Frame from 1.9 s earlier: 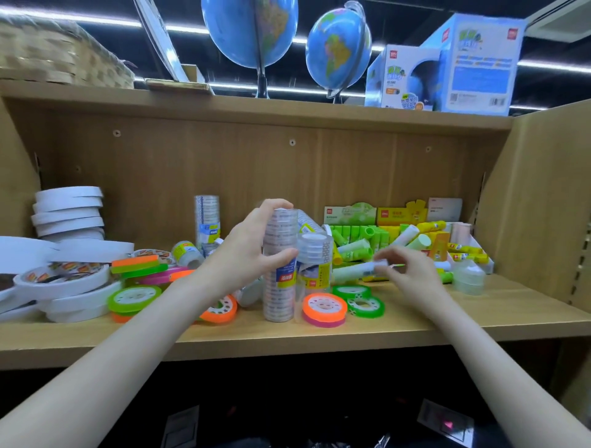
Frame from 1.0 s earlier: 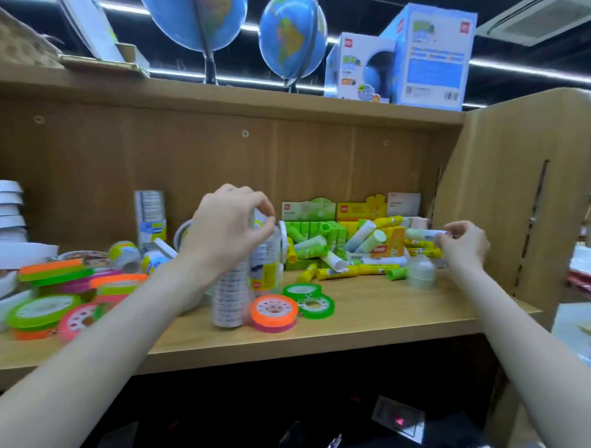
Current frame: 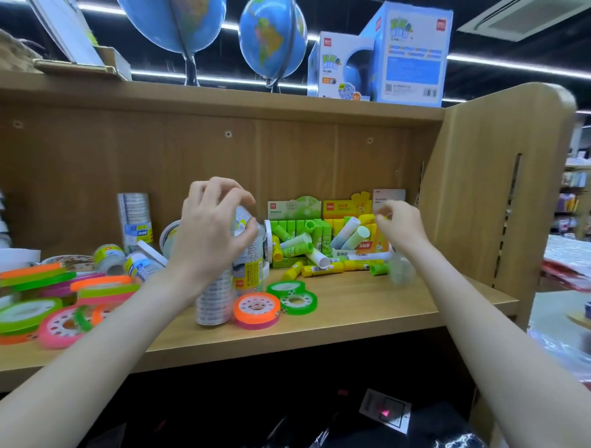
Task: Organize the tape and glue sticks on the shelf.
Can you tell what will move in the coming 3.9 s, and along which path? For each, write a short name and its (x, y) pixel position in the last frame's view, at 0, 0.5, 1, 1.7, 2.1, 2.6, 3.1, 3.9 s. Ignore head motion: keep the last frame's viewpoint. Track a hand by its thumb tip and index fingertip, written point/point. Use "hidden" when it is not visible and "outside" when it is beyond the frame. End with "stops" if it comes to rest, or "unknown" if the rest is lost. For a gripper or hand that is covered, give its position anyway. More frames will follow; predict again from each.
tall tube of clear tape rolls: (215, 282) (194, 265) (55, 194) (87, 207) (108, 234) (93, 254) (83, 263) (83, 263)
thin white tape roll: hidden hidden hidden (149, 255) (149, 255) (125, 227) (69, 203) (32, 238)
left hand: (252, 215)/(247, 206) (213, 249)/(199, 198) (77, 176)/(43, 133) (96, 181)/(83, 151) (124, 213)/(118, 185) (83, 235)/(98, 226) outside/(7, 238) outside
right hand: (381, 213)/(375, 212) (232, 255)/(228, 220) (230, 253)/(234, 227) (121, 229)/(122, 207) (128, 239)/(133, 227) (134, 217)/(125, 207) (80, 205)/(70, 193) (74, 229)/(47, 225)

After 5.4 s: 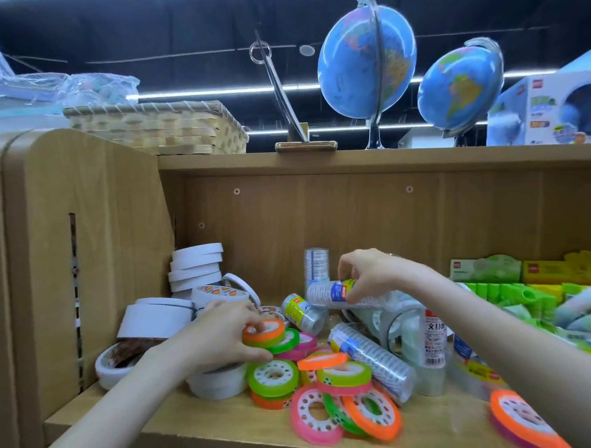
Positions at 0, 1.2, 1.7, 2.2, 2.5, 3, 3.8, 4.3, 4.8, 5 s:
tall tube of clear tape rolls: (344, 294) hidden hidden (353, 328) (353, 328) (353, 328) (353, 328) (353, 328) (354, 329) (348, 327)
tall tube of clear tape rolls: (372, 361) (372, 361) (390, 365) (355, 378) (358, 379) (348, 375) (348, 375) (355, 377) (313, 312) (299, 310)
pink tape roll: (318, 415) (318, 415) (318, 415) outside (278, 445) outside (410, 380) (413, 421) (413, 427) (413, 427)
orange and green tape roll pair: (369, 411) (369, 411) (369, 411) (331, 422) (329, 414) (314, 422) (429, 377) (437, 407) (435, 397) (435, 397)
clear tape pack with red and white label: (426, 349) (426, 349) (439, 346) (461, 364) (459, 358) stops
left hand: (277, 350)/(270, 329) (383, 369)/(398, 319) (433, 402)/(423, 353) (382, 408)/(384, 370) (375, 392)/(378, 369) (338, 383)/(344, 356) (330, 371)/(320, 319) (376, 424)/(365, 350) (330, 324)/(321, 307) (315, 323)/(309, 305)
right hand: (344, 297)/(339, 277) (427, 339)/(410, 315) (447, 324)/(452, 309) (425, 340)/(409, 318) (403, 442)/(384, 424) outside (439, 395)/(435, 387) (414, 444)/(385, 398) (364, 350)/(344, 315) (355, 344)/(346, 310)

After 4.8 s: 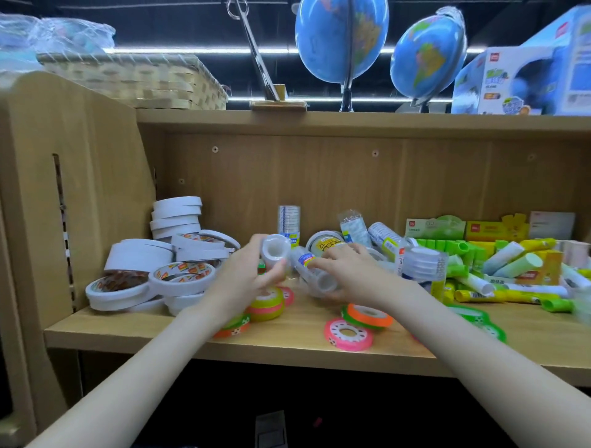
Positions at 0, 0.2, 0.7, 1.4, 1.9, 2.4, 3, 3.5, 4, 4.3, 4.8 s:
tall tube of clear tape rolls: (312, 269) (308, 267) (301, 258) (298, 268) (297, 266) (312, 286) stops
tall tube of clear tape rolls: (275, 249) (264, 248) (275, 271) hidden hidden (286, 272) (285, 277) stops
white double-sided tape roll: (364, 270) (364, 270) (364, 270) (364, 270) (337, 264) (337, 237) (232, 200) (221, 232) stops
pair of white tape rolls: (324, 241) (324, 241) (324, 241) (324, 241) (324, 241) (324, 241) (324, 241) (324, 241) (318, 243) (317, 247) (321, 214)
left hand: (287, 257)/(282, 245) (276, 258)/(272, 243) (285, 282)/(301, 239) (297, 259)/(302, 251) (296, 258)/(302, 250) (303, 278)/(301, 261) (187, 260)/(188, 246) (207, 233)/(213, 230) (319, 275)/(320, 250) (327, 286)/(327, 257) (324, 288)/(324, 257)
right hand: (318, 284)/(305, 257) (311, 279)/(307, 253) (307, 275)/(300, 241) (336, 282)/(325, 276) (358, 243)/(337, 239) (356, 231)/(343, 220) (237, 207)/(239, 198) (300, 213)/(287, 215) (325, 241)/(318, 235) (319, 249)/(314, 239) (317, 205)/(322, 195)

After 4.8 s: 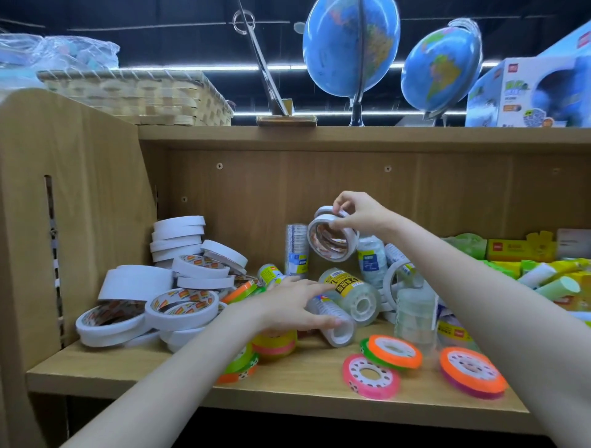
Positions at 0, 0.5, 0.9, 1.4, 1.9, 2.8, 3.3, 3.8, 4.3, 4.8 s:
pair of white tape rolls: (332, 235) (291, 220) (232, 235) stops
white tape roll with green print: (401, 284) (401, 284) (401, 284) (401, 284) (401, 284) (255, 217) (177, 256) stops
short clear tape tube with yellow label: (399, 266) (399, 266) (399, 266) (399, 266) (399, 266) (399, 266) (399, 266) (399, 266) (409, 242) (417, 239)
bunch of thin white tape rolls: hidden hidden hidden hidden hidden hidden hidden (389, 298) (392, 288) (373, 269)
left hand: (340, 319)/(337, 281) (246, 279)/(250, 266) (189, 280)/(196, 265) (198, 269)/(206, 260) (343, 288)/(348, 268) (221, 295)/(223, 284) (162, 289)/(169, 268) (324, 273)/(319, 263) (391, 299)/(390, 283) (372, 285)/(361, 284)
right hand: (328, 225)/(334, 215) (287, 216)/(289, 204) (230, 239)/(228, 241) (273, 226)/(260, 228) (414, 261)/(394, 258) (261, 219)/(266, 205) (220, 259)/(213, 256) (393, 263)/(387, 255) (416, 242)/(408, 230) (427, 234)/(412, 225)

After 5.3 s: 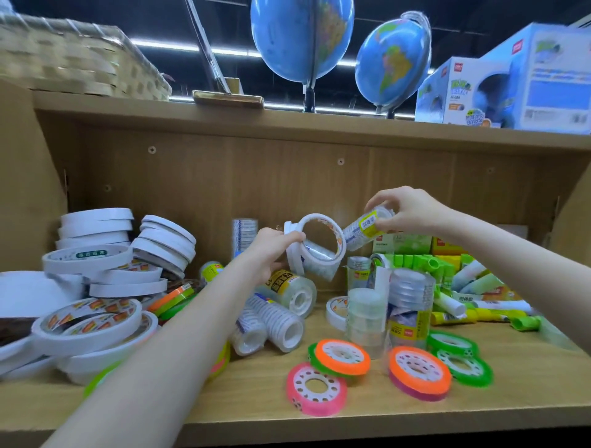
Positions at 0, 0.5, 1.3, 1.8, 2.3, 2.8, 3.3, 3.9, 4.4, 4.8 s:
bunch of thin white tape rolls: (312, 244) (314, 245) (263, 233) (283, 268) (280, 263) (251, 247) (254, 252) (124, 208) (56, 236) (41, 243)
white tape roll: (340, 312) (340, 312) (340, 312) (340, 312) (331, 279) (329, 260) (330, 249) (232, 224) (143, 205) (110, 172)
left hand: (306, 237)/(303, 243) (315, 231)/(304, 236) (264, 249)/(249, 249) (284, 281)/(267, 280) (276, 276)/(276, 267) (246, 256)/(245, 246) (250, 261)/(250, 254) (108, 240)/(114, 200) (27, 249)/(11, 197) (1, 280)/(8, 226)
right hand: (374, 221)/(363, 212) (374, 221)/(367, 219) (308, 260)/(303, 248) (333, 322)/(335, 308) (333, 275)/(323, 273) (324, 241)/(324, 238) (335, 223)/(329, 218) (237, 233)/(230, 219) (158, 214)/(148, 200) (132, 188)/(121, 175)

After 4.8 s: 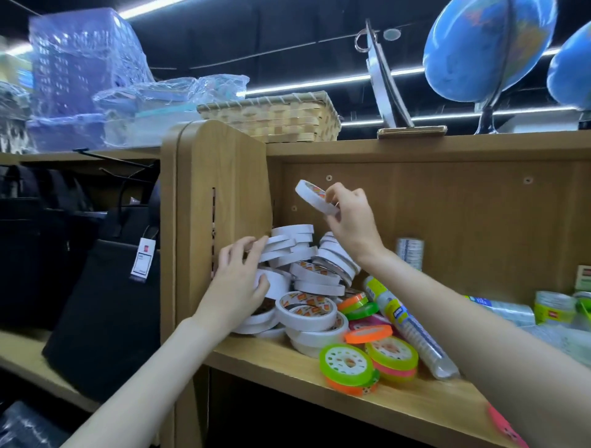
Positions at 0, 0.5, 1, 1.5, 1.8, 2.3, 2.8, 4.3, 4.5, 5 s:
tall tube of clear tape rolls: (420, 339) (420, 339) (420, 339) (420, 339) (420, 339) (420, 339) (420, 339) (420, 339) (459, 337) (458, 332)
white tape roll: (317, 198) (296, 221) stops
orange, yellow and pink tape stack: (383, 348) (383, 348) (390, 348) (416, 319) (516, 302) (548, 364) (548, 364) (548, 364) (548, 364) hidden
wide clear tape pack with yellow label: (462, 312) (462, 312) (462, 312) (462, 312) (462, 312) (462, 312) (458, 309) (452, 290) stops
lime green and orange tape stack: (348, 369) (348, 369) (352, 367) (366, 363) (384, 350) (403, 352) (403, 352) (419, 341) (410, 341) (397, 354)
left hand: (260, 270)/(264, 235) (270, 273)/(277, 256) (390, 390)/(381, 337) (401, 397)/(384, 338) (433, 378)/(398, 330) (436, 377)/(419, 322) (444, 385)/(436, 309) (453, 367)/(445, 292) (441, 367)/(420, 295) (433, 385)/(420, 317)
right hand: (332, 210)/(326, 200) (352, 241)/(343, 235) (396, 375)/(367, 327) (439, 332)/(422, 305) (498, 315)/(516, 294) (469, 319)/(466, 307) (457, 314)/(468, 293) (458, 335)/(449, 309) (472, 359)/(461, 326) (483, 343)/(505, 336)

